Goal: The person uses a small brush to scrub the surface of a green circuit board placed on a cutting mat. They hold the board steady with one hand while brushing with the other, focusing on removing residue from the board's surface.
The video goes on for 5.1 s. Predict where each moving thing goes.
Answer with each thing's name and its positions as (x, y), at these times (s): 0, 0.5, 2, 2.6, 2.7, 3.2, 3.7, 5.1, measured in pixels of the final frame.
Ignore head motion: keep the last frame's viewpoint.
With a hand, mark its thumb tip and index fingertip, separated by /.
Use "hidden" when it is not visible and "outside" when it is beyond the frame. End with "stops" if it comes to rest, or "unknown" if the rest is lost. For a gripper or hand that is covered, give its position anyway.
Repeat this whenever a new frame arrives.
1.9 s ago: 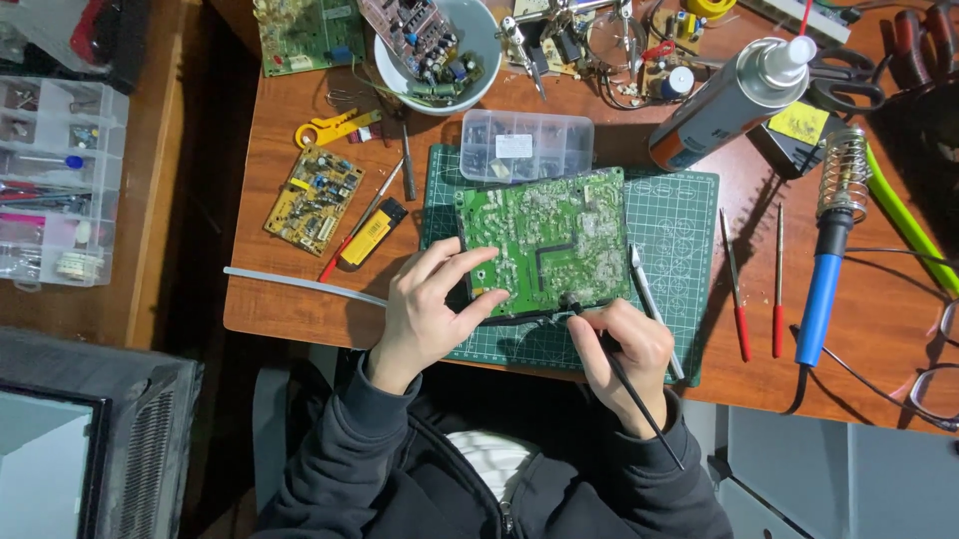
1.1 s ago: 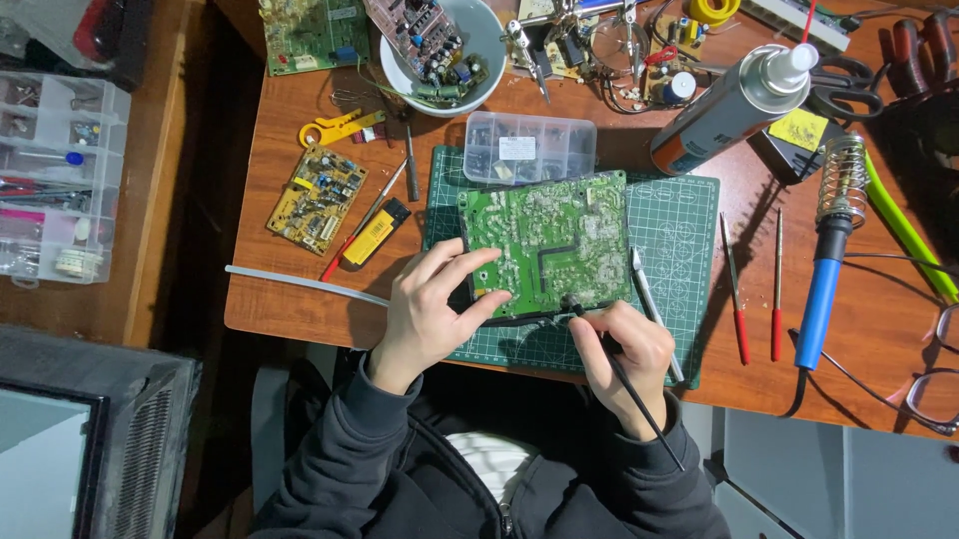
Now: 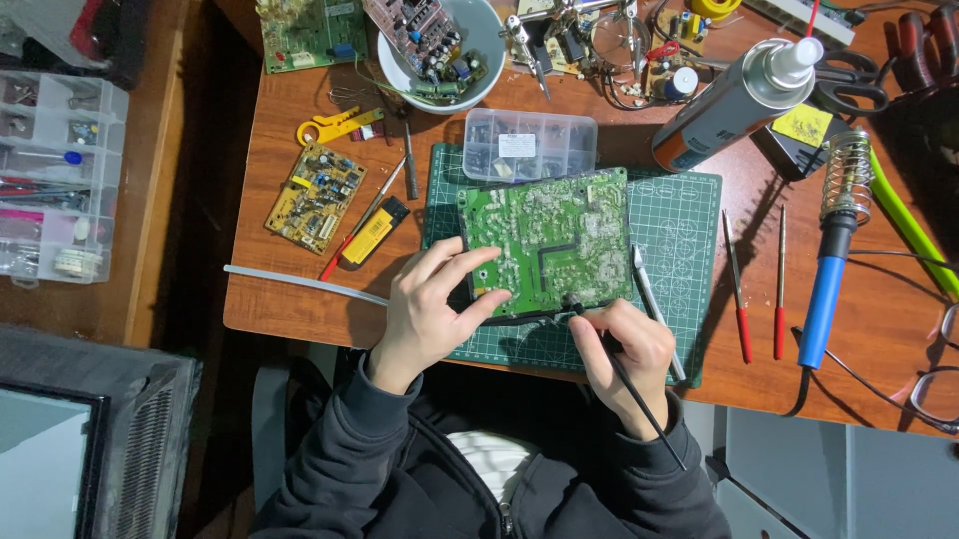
right hand: (577, 314)/(575, 333) (576, 313)/(575, 332) (576, 315)/(575, 334) (577, 317)/(564, 318) (578, 319)/(569, 332) (595, 329)/(567, 323) (592, 330)/(565, 332) (592, 341)/(558, 325)

